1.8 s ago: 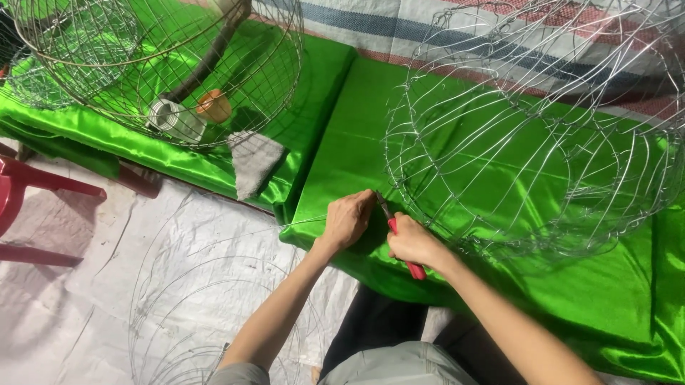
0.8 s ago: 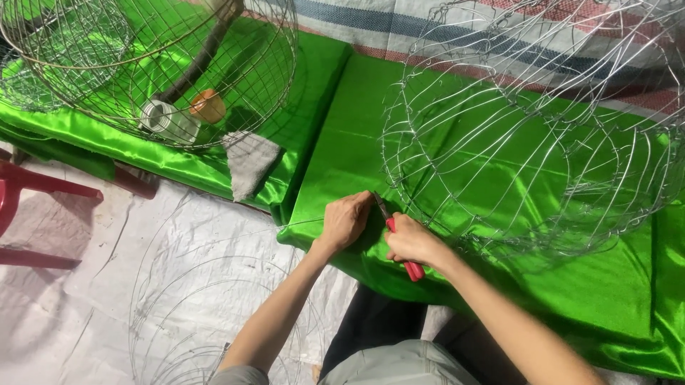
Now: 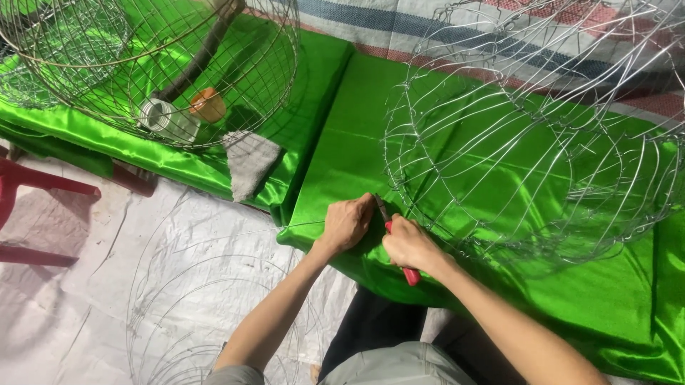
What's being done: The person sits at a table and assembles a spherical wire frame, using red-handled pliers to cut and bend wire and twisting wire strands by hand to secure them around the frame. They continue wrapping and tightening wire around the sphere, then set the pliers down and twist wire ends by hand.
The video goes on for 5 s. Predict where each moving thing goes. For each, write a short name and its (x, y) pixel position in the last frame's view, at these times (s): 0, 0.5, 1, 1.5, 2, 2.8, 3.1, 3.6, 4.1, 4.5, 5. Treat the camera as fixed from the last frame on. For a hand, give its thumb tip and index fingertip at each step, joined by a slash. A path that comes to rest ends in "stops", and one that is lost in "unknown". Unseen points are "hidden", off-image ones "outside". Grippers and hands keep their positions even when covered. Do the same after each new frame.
right hand: (390, 245)/(394, 234) (386, 240)/(397, 227) (386, 239)/(393, 235) (379, 236)/(393, 233) (381, 240)/(393, 231) (390, 242)/(393, 236) stops

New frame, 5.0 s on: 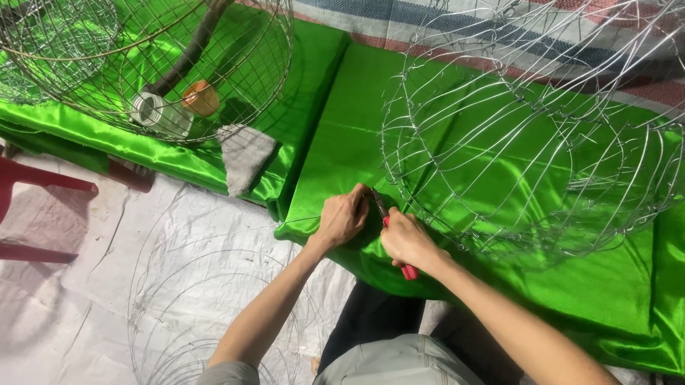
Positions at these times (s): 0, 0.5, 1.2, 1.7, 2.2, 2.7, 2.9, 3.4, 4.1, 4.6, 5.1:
red-handled pliers: (387, 224) (389, 227) (410, 245) (433, 266) (421, 263) (419, 262) (417, 261) (417, 257) (415, 257) (413, 255) (410, 246)
long thin wire strand: (289, 220) (285, 222) (267, 236) (240, 232) (227, 231) (212, 238) (211, 238) (206, 236) (187, 230) (225, 246) (263, 261)
left hand: (366, 203)/(368, 197) (368, 200)/(368, 193) (374, 205)/(376, 211) (391, 229)/(389, 229) (386, 216)/(378, 225) (383, 214)/(372, 227) (378, 219)/(373, 225) (376, 216)/(375, 222) (370, 222)/(376, 223) (366, 221)/(373, 219) (368, 212)/(371, 211)
right hand: (386, 237)/(389, 228) (383, 239)/(391, 226) (404, 256)/(404, 240) (433, 279)/(430, 259) (420, 271)/(417, 267) (414, 269)/(416, 279) (414, 278)/(414, 264) (416, 268)/(414, 262) (408, 269)/(409, 268) (408, 263)/(404, 257) (403, 255)/(404, 241)

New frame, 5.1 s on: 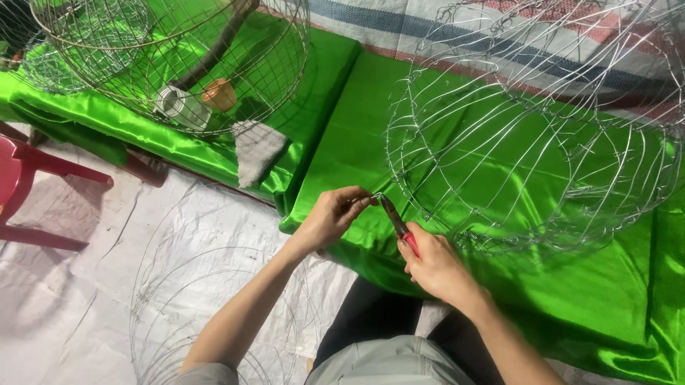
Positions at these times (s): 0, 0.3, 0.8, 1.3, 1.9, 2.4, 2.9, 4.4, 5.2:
red-handled pliers: (408, 238) (410, 233) (408, 236) (407, 235) (406, 232) (401, 231) (398, 229) (402, 248) (393, 221)
long thin wire strand: (268, 244) (300, 267) (306, 290) (305, 289) (300, 293) (318, 310) (326, 301) hidden (314, 294)
left hand: (369, 203)/(372, 204) (371, 191)/(378, 199) (375, 200)/(381, 209) (372, 196)/(378, 204) (375, 198)/(380, 193) (378, 197)/(383, 190) (376, 195)/(381, 186) (321, 168)/(336, 160) (364, 185)/(369, 173)
right hand: (401, 246)/(402, 234) (405, 238)/(404, 230) (399, 241)/(402, 227) (399, 238)/(399, 229) (397, 236)/(397, 233) (395, 235)/(395, 233) (391, 234)/(392, 232) (418, 268)/(405, 249) (386, 225)/(386, 222)

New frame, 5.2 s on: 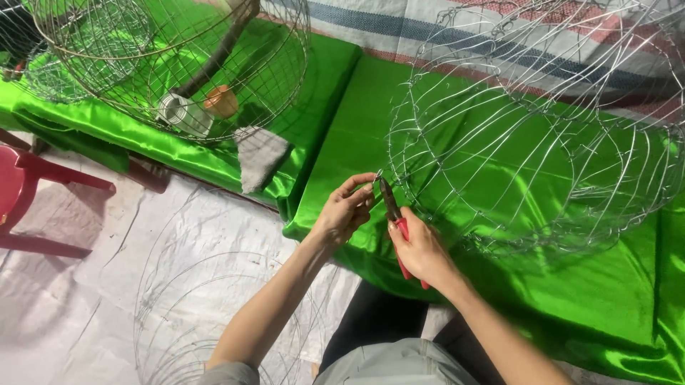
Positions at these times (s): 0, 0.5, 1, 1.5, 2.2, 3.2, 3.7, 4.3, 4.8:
red-handled pliers: (399, 224) (398, 223) (396, 223) (397, 222) (397, 220) (395, 229) (472, 290) (659, 283) (653, 234)
long thin wire strand: (321, 297) (329, 303) (343, 307) (346, 306) (298, 291) (230, 252) (248, 236) (226, 248) (265, 227)
left hand: (369, 188)/(375, 175) (374, 188)/(375, 181) (375, 190)/(376, 181) (376, 189)/(376, 181) (374, 186)/(381, 176) (359, 197)/(372, 192) (388, 219)/(400, 215) (406, 230)/(410, 235) (393, 228)/(401, 244)
right hand: (392, 227)/(392, 225) (387, 227)/(387, 227) (389, 227)/(390, 224) (389, 225)/(390, 230) (391, 221)/(390, 222) (396, 246)/(390, 239) (464, 297)/(464, 303) (646, 291)/(643, 282) (633, 234)/(650, 236)

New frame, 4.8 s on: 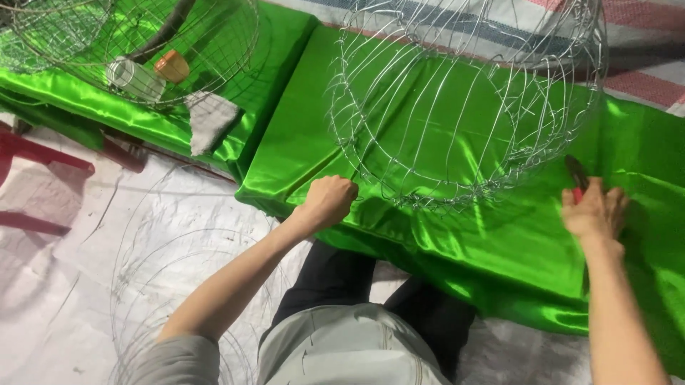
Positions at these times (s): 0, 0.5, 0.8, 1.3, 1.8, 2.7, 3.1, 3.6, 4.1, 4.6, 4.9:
long thin wire strand: (203, 184) (206, 180) (234, 168) (210, 185) (243, 191) (242, 128) (284, 70) (278, 67) (219, 115) (250, 197) (227, 202)
spherical silver wire frame: (467, 75) (467, 75) (467, 75) (467, 75) (467, 75) (472, 84) (483, 70) (493, 59) (496, 51) stops
left hand: (335, 189)/(341, 203) (342, 187)/(347, 204) (348, 199)/(345, 203) (347, 217)/(359, 210) (327, 205)/(341, 191) (329, 167)/(339, 168) (362, 168)/(367, 155) (370, 161)/(375, 147) (342, 139)/(358, 125) (346, 151)/(362, 143) (345, 155)/(360, 146)
right hand: (566, 193)/(582, 195) (512, 227)/(514, 226) (376, 224)/(370, 220) (373, 192)/(369, 191) (371, 189)/(366, 192) (389, 195)/(388, 188) (399, 185)/(394, 180) (401, 177)/(395, 173) (403, 165)/(396, 163) (399, 168)/(394, 166) (397, 167)/(392, 165)

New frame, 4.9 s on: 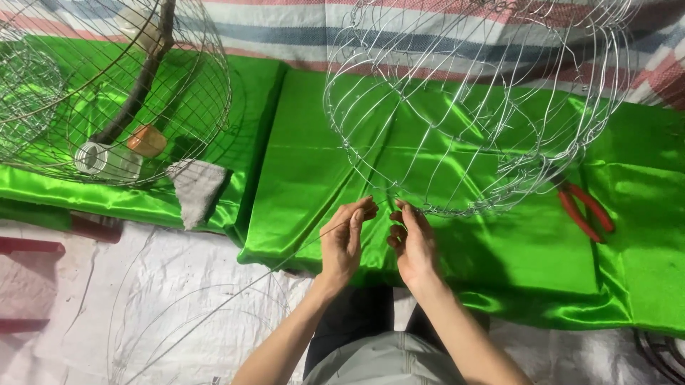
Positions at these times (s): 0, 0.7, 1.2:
long thin wire strand: (248, 287) (249, 289) (238, 235)
spherical silver wire frame: (478, 83) (474, 90) (464, 101)
left hand: (359, 210)/(372, 198) (371, 221)/(383, 212) (392, 223)/(391, 222)
right hand: (406, 206)/(400, 204) (404, 209)/(395, 205) (390, 216)/(386, 215)

